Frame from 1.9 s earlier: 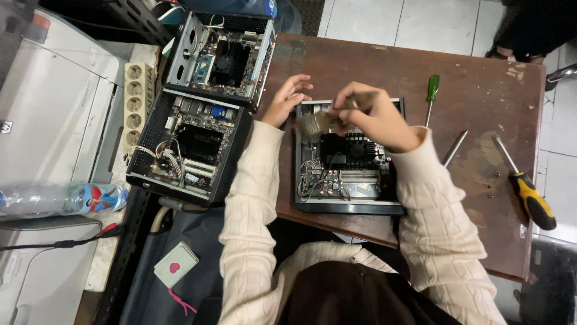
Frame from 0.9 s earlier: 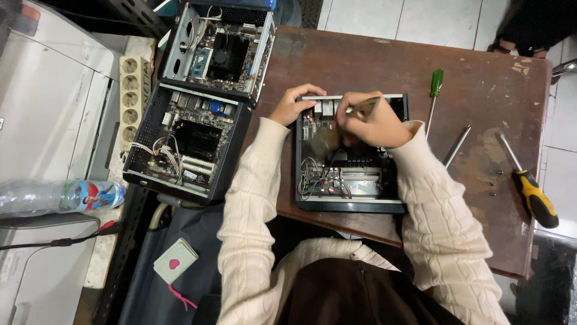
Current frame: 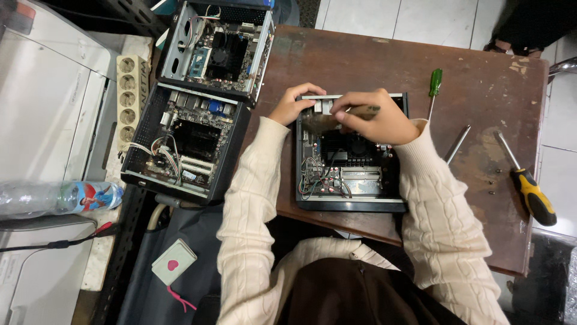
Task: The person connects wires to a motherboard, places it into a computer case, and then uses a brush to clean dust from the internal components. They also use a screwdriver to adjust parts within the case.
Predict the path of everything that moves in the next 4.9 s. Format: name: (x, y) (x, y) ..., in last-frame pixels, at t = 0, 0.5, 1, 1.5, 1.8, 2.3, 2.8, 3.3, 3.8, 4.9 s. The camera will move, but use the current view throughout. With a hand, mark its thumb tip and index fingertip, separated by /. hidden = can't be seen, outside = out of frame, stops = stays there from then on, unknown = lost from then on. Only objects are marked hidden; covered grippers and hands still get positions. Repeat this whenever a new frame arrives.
wooden-handled paintbrush: (337, 118) (374, 110) (369, 100) (364, 110) (391, 103) (406, 117) (460, 75) (443, 86) (434, 78) (461, 99)
left hand: (317, 102)/(324, 93) (319, 104)/(324, 92) (319, 108)/(322, 93) (319, 107)/(322, 93) (320, 108)/(323, 93) (319, 106)/(323, 95) (318, 107)/(323, 95) (322, 106)/(324, 95) (320, 117)/(324, 97) (317, 113)/(324, 96)
right hand: (337, 113)/(332, 112) (368, 93)/(361, 81) (366, 85)/(361, 72) (361, 107)/(355, 100) (386, 92)/(377, 81) (390, 101)/(388, 93) (470, 51)/(466, 51) (442, 64)/(442, 62) (438, 75)/(435, 64) (465, 76)/(449, 64)

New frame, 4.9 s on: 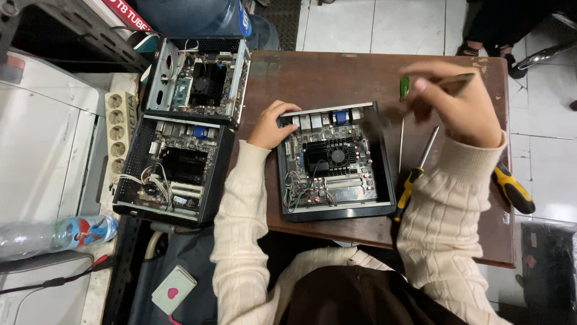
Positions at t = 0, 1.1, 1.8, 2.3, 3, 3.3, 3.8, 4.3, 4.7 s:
wooden-handled paintbrush: (413, 104) (399, 102) (371, 158) (338, 147) (356, 136) (348, 117) (343, 106) (349, 110) (340, 122)
left hand: (295, 128)/(300, 111) (295, 126)/(298, 112) (295, 118)/(297, 111) stops
right hand: (412, 83)/(399, 73) (401, 109)/(403, 91) (358, 148)/(352, 140) (342, 137)/(334, 127) (361, 126)/(362, 118) (368, 112)/(366, 101) (357, 108)/(358, 95) (353, 110)/(354, 94) (344, 126)/(342, 110)

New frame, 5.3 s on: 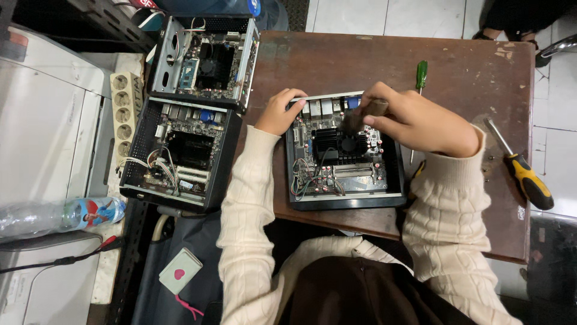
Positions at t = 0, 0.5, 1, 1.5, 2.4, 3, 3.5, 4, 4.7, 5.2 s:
wooden-handled paintbrush: (364, 115) (364, 101) (355, 109) (326, 122) (325, 150) (355, 161) (350, 154) (355, 160) (376, 152) (336, 154)
left hand: (304, 101)/(306, 95) (303, 100)/(306, 98) (304, 101)/(307, 95) (296, 91)/(307, 95) stops
right hand: (365, 121)/(364, 107) (370, 103)/(371, 87) (358, 118)/(351, 102) (326, 130)/(314, 117) (330, 157)/(317, 149) (362, 178)/(352, 170) (367, 165)/(353, 154) (365, 171)/(357, 163) (369, 151)/(364, 135) (337, 159)/(332, 152)

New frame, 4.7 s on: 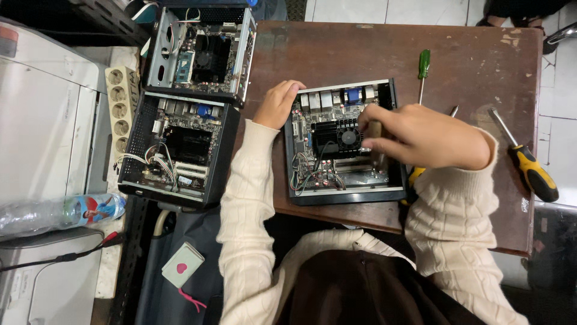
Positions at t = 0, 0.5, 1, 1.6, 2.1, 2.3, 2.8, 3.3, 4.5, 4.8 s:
wooden-handled paintbrush: (376, 146) (334, 149) (338, 159) (343, 155) (341, 150) (366, 145) (379, 111) (393, 94) (381, 104) (383, 104)
right hand: (368, 145)/(363, 128) (335, 155)/(330, 147) (336, 171)/(331, 160) (340, 163)/(337, 149) (337, 154)/(332, 140) (358, 143)/(350, 124) (372, 107)/(382, 93) (386, 96)/(389, 87) (380, 99)/(388, 84) (377, 101)/(386, 88)

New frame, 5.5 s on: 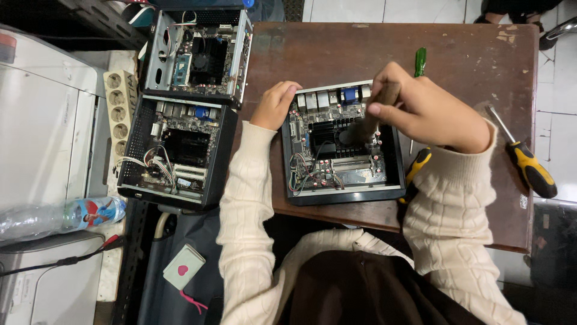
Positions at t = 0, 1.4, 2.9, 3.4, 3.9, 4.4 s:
wooden-handled paintbrush: (374, 115) (333, 110) (319, 116) (316, 123) (315, 119) (317, 117)
right hand: (373, 108)/(378, 95) (341, 108)/(341, 94) (309, 120)/(320, 111) (300, 129)/(314, 128) (304, 125)/(303, 118) (309, 120)/(307, 111)

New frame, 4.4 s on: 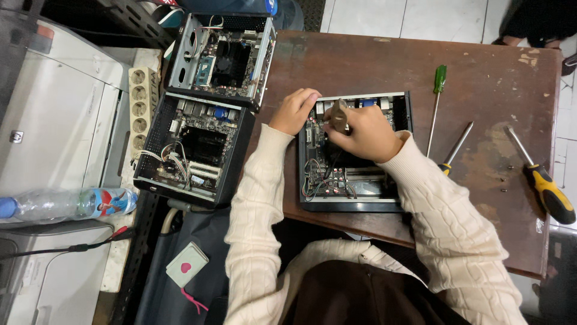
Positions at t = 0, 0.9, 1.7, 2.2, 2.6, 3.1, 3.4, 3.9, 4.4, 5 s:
wooden-handled paintbrush: (337, 125) (338, 145) (332, 149) (337, 122) (339, 113) (351, 99) (345, 109) (355, 108) (355, 107) (383, 87)
right hand: (329, 127)/(328, 118) (327, 151)/(315, 129) (317, 159)/(318, 152) (326, 128)/(324, 119) (334, 119)/(332, 93) (344, 100)/(354, 88) (337, 111)/(344, 109) (350, 110)/(354, 103) (339, 105)/(351, 105) (364, 89)/(365, 77)

